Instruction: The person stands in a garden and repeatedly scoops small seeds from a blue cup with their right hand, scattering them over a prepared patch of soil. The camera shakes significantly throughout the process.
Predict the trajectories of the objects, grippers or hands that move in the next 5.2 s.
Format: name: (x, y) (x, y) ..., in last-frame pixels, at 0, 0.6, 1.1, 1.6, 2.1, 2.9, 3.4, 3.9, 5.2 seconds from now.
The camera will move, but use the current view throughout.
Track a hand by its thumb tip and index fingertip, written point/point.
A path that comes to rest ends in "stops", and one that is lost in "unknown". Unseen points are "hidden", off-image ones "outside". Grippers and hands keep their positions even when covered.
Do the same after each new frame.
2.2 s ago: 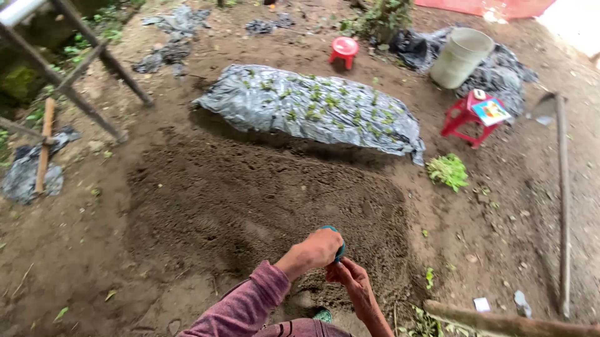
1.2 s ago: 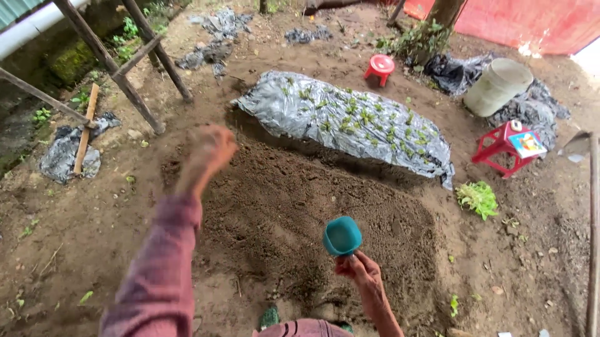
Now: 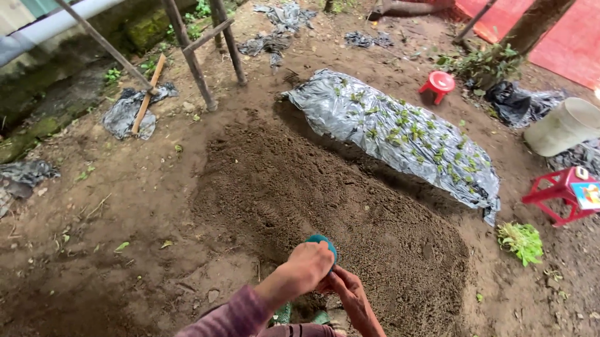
blue plastic cup: (324, 249) (355, 232) (337, 199) (322, 203) (299, 193) (301, 192) (307, 192) (296, 197) (298, 200)
left hand: (321, 282)/(322, 269) (349, 234)/(346, 233) (291, 111)/(291, 111) (261, 92)/(258, 92) (284, 197)/(286, 197) (296, 101)/(297, 106) (267, 66)/(271, 67) (282, 179)/(285, 182) (236, 107)/(240, 105)
right hand: (329, 273)/(317, 279) (355, 246)/(343, 249) (338, 218)/(328, 226) (323, 221)/(313, 228) (291, 211)/(282, 211) (300, 211)/(291, 217) (304, 212)/(295, 218) (290, 214)/(280, 216) (296, 220)/(286, 226)

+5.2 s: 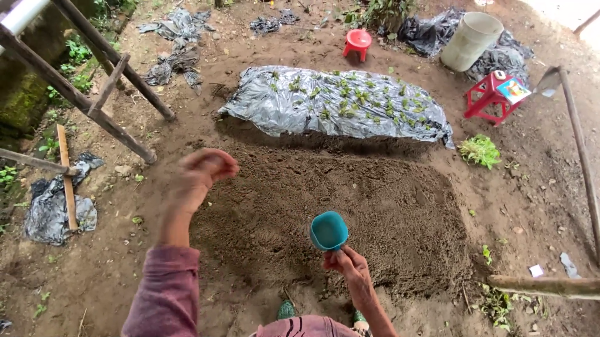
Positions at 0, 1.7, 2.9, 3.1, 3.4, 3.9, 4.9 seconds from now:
blue plastic cup: (328, 231) (314, 239) (302, 253) (311, 244) (320, 230) (352, 243) (414, 246)
left hand: (221, 171)/(225, 166) (226, 237)/(222, 220) (317, 275)/(306, 233) (324, 264)/(310, 223) (329, 250)/(312, 212) (367, 262)/(343, 226) (429, 264)/(402, 230)
right hand: (338, 252)/(331, 262) (326, 255)/(320, 267) (306, 265)/(303, 270) (318, 249)/(317, 250) (397, 184)/(392, 178) (384, 224)/(378, 215) (471, 179)/(462, 182)

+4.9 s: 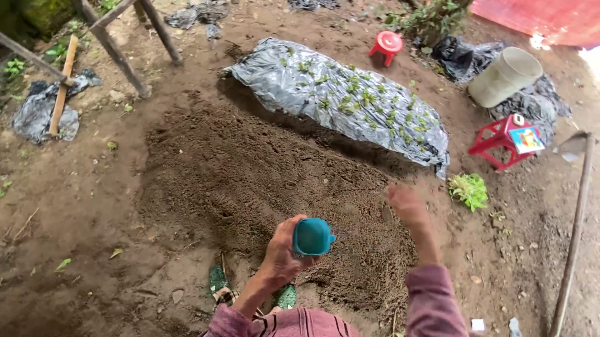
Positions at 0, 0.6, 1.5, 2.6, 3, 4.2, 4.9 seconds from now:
blue plastic cup: (312, 237) (313, 257) (349, 247) (362, 258) (371, 256) (337, 252) (294, 252)
left hand: (320, 259)/(306, 218) (321, 275)/(319, 236) (354, 270)/(345, 227) (363, 280)/(360, 237) (373, 283)/(366, 237) (341, 271)/(337, 233) (304, 268)/(286, 233)
right hand: (398, 192)/(391, 193) (317, 260)/(310, 261) (429, 231)/(426, 232) (394, 266)/(386, 257) (463, 265)/(460, 261) (339, 254)/(335, 257) (325, 233)/(322, 220)

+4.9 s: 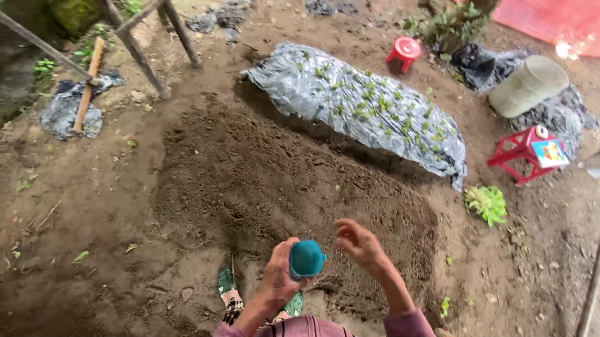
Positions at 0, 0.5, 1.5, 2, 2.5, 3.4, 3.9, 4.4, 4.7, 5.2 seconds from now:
blue plastic cup: (306, 259) (304, 255) (263, 249) (229, 224) (202, 200) (170, 219) (173, 215) (167, 209) (169, 209) (175, 206)
left hand: (315, 277)/(299, 240) (310, 269)/(299, 237) (276, 262)/(249, 232) (241, 238)/(225, 206) (215, 216)/(186, 185) (190, 231)/(161, 202) (189, 229)/(166, 200) (180, 220)/(155, 193) (182, 221)/(159, 195) (188, 220)/(168, 192)
right hand: (338, 243)/(335, 229) (301, 263)/(300, 270) (278, 210)/(272, 195) (264, 220)/(267, 223) (172, 174)/(169, 184) (169, 223)/(171, 226) (175, 220)/(176, 226) (224, 169)/(221, 169) (197, 180)/(193, 172) (190, 217)/(189, 220)

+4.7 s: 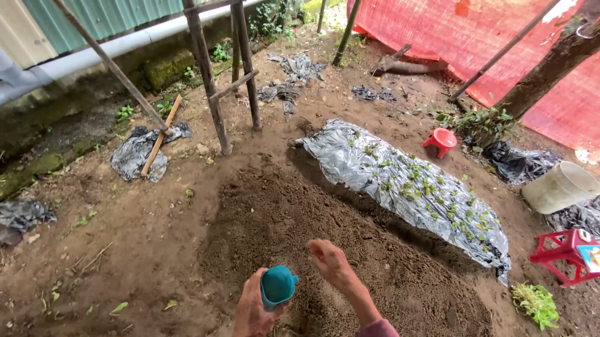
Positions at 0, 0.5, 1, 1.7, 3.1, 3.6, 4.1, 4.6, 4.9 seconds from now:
blue plastic cup: (277, 286) (283, 284) (264, 278) (266, 292) (284, 297) (294, 296) (293, 288) (270, 297) (276, 300)
left hand: (290, 302)/(267, 269) (294, 300)/(278, 267) (280, 294)/(253, 264) (280, 311)/(263, 274) (296, 317)/(278, 281) (302, 318)/(289, 279) (306, 307)/(284, 269) (284, 314)/(261, 280) (288, 319)/(268, 282)
right hand: (310, 260)/(306, 251) (291, 296)/(294, 300) (310, 218)/(301, 211) (279, 300)/(284, 307) (319, 284)/(315, 275) (301, 312)/(300, 316) (334, 228)/(321, 230) (337, 291)/(336, 290) (318, 267)/(314, 263)

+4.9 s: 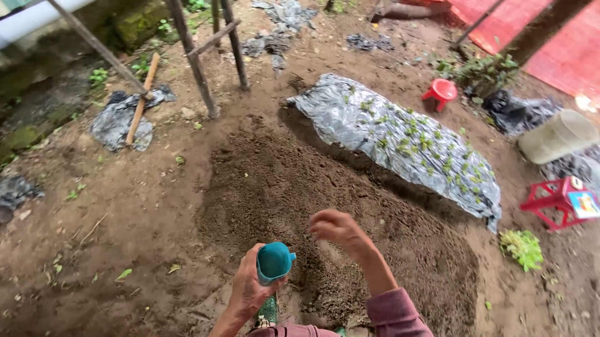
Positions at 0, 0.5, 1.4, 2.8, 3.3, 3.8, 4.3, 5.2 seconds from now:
blue plastic cup: (274, 262) (299, 263) (316, 278) (383, 311) (420, 332) outside outside outside
left hand: (287, 278)/(265, 246) (308, 282)/(295, 247) (324, 297)/(313, 259) (388, 334)/(384, 289) outside/(424, 316) outside/(442, 325) outside/(445, 331) outside/(497, 334)
right hand: (314, 229)/(310, 225) (301, 278)/(301, 279) (338, 281)/(334, 278) (418, 321)/(411, 320) outside outside outside outside

